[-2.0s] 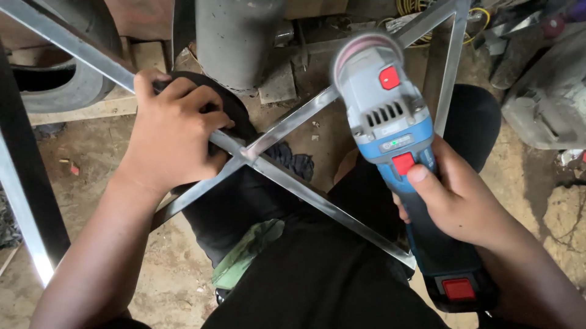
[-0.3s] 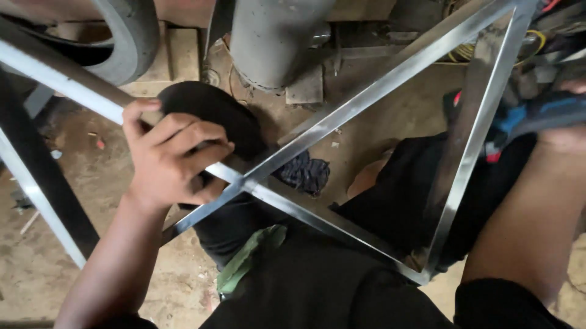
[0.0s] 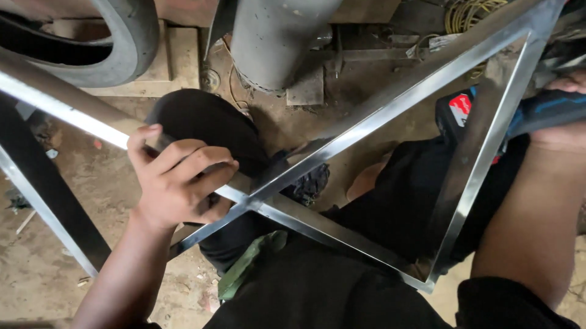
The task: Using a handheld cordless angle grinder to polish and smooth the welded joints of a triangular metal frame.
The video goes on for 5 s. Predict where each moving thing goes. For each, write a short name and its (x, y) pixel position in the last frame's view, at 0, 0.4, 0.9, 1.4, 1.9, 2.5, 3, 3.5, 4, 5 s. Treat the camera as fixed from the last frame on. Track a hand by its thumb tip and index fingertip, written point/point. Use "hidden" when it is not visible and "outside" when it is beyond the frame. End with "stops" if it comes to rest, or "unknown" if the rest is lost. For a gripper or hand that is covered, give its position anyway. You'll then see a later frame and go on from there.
blue cordless angle grinder: (549, 110) (556, 101) (563, 99) outside outside outside (582, 174) (562, 181) (551, 182) (519, 198)
welded triangular metal frame: (251, 202) (248, 202) (249, 200) (249, 201) (261, 202) (282, 191) stops
left hand: (232, 188)/(236, 168) (229, 191)/(233, 171) (230, 179)/(235, 170) (219, 189)/(237, 171) (267, 210)/(245, 172) (289, 196)/(266, 159) (287, 191)/(265, 157) (286, 195)/(263, 160) (285, 196)/(265, 157) (285, 200)/(261, 158)
right hand: outside outside outside outside outside (567, 181)/(556, 194) (537, 172)/(539, 211) (522, 183)/(525, 212) (508, 184)/(517, 197) (480, 204)/(492, 203)

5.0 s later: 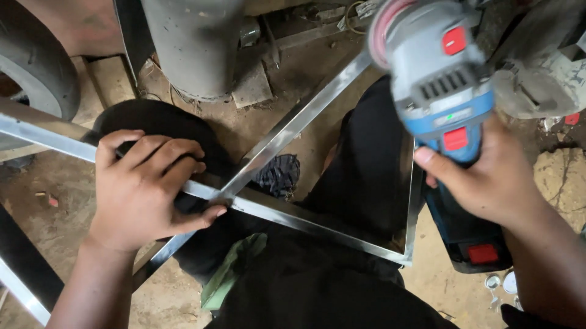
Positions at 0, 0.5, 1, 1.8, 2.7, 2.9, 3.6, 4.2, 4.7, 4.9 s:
blue cordless angle grinder: (451, 137) (479, 117) (445, 144) (454, 137) (471, 125) (427, 162) (389, 195) (388, 201) stops
welded triangular metal frame: (223, 197) (222, 202) (223, 200) (223, 200) (224, 198) (227, 199) (255, 177) (269, 171) stops
left hand: (229, 205)/(195, 169) (229, 210)/(193, 174) (229, 208)/(194, 173) (229, 209)/(195, 173) (230, 210)/(195, 171) (233, 211)/(198, 171) (262, 191)/(228, 142) (273, 186)/(241, 138) stops
right hand: (419, 152)/(430, 148) (442, 123)/(457, 137) (416, 161)/(436, 133) (423, 150)/(444, 127) (429, 132)/(454, 112) (397, 184)/(415, 137) (367, 215)/(386, 182) (364, 219)/(380, 179) (360, 224)/(372, 184) (362, 221)/(374, 185)

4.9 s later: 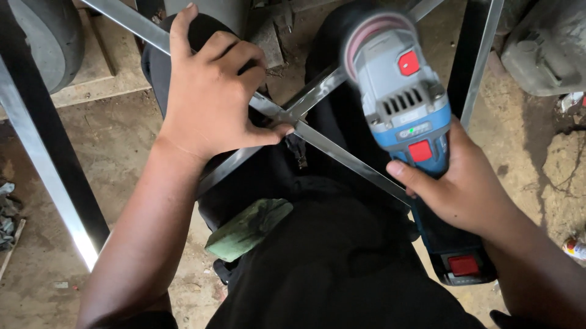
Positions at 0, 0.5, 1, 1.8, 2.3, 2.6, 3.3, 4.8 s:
blue cordless angle grinder: (419, 150) (415, 150) (407, 157) (422, 146) (407, 154) (431, 132) (422, 147) (383, 159)
left hand: (296, 133)/(261, 78) (294, 133)/(260, 80) (294, 131)/(255, 81) (296, 133)/(261, 66) (307, 133)/(276, 19) (305, 134)/(277, 20) (304, 134)/(269, 16) (301, 134)/(268, 16)
right hand: (392, 168)/(405, 133) (389, 169)/(402, 131) (383, 179)/(396, 133) (392, 167)/(406, 129) (382, 178)/(394, 131) (401, 155)/(420, 123) (395, 166)/(412, 132) (365, 183)/(381, 135)

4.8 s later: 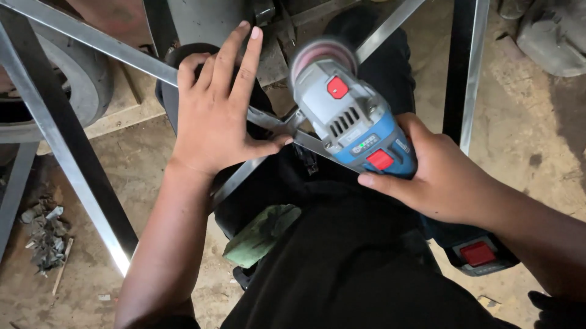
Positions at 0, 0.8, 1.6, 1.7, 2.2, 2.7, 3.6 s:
blue cordless angle grinder: (383, 155) (395, 154) (403, 142) (410, 134) (447, 105) (455, 97) (521, 73)
left hand: (299, 138)/(256, 35) (294, 135)/(270, 46) (253, 97)/(249, 35) (252, 97)/(250, 36) (250, 98)/(258, 52) (249, 101)/(260, 69) (253, 97)/(259, 85)
right hand: (366, 180)/(380, 133) (376, 178)/(390, 132) (384, 165)/(398, 122) (388, 158)/(396, 123) (413, 124)/(432, 93) (423, 114)/(441, 90) (477, 76)/(496, 62)

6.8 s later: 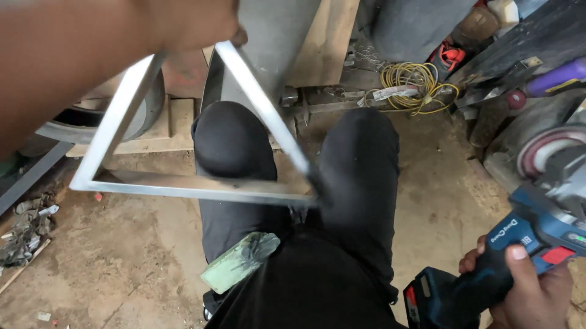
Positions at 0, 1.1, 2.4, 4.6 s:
blue cordless angle grinder: (522, 239) (514, 249) (475, 240) (446, 220)
welded triangular metal frame: (197, 46) (219, 120) (234, 209) (229, 228)
left hand: (198, 77)/(232, 39) (185, 144)/(225, 163) (211, 232)/(227, 241) outside/(12, 254)
right hand: (511, 239)/(501, 238) (507, 247)/(499, 243) (491, 240)/(471, 233) (453, 228)/(433, 218)

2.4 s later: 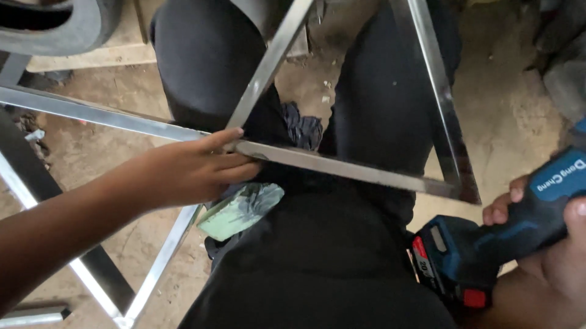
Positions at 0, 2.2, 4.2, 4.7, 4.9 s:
blue cordless angle grinder: (545, 196) (509, 168) (571, 212) stops
welded triangular metal frame: (229, 143) (230, 157) hidden hidden hidden
left hand: (205, 171)/(224, 182) outside unknown
right hand: (577, 205)/(537, 183) (519, 182)/(487, 162) outside/(568, 171) outside/(578, 167) outside/(568, 166)

